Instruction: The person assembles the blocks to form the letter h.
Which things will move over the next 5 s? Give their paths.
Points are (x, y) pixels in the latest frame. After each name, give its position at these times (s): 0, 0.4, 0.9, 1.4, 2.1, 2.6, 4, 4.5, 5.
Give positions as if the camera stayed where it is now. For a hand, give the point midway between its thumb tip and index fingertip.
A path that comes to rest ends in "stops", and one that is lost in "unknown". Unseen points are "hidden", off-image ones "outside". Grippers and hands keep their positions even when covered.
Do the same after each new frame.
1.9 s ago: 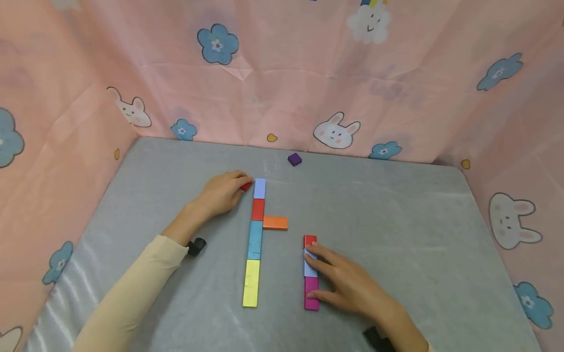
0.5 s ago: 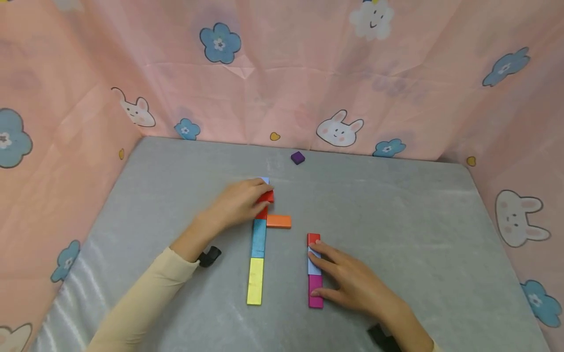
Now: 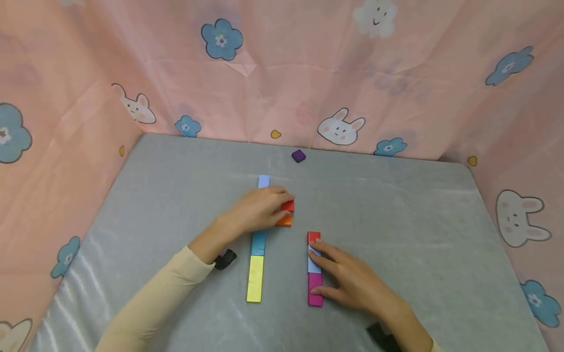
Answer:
small red square block: (288, 205) (298, 214) (300, 220) stops
left hand: (298, 206) (309, 215) (311, 221) (310, 223) (309, 222) (309, 221) (302, 178) (306, 164) (313, 163)

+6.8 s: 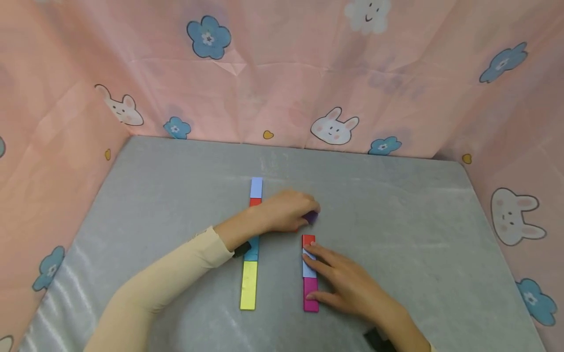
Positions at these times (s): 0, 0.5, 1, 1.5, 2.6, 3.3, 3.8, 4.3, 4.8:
small dark purple block: (310, 217) (310, 224) stops
left hand: (320, 218) (318, 225) stops

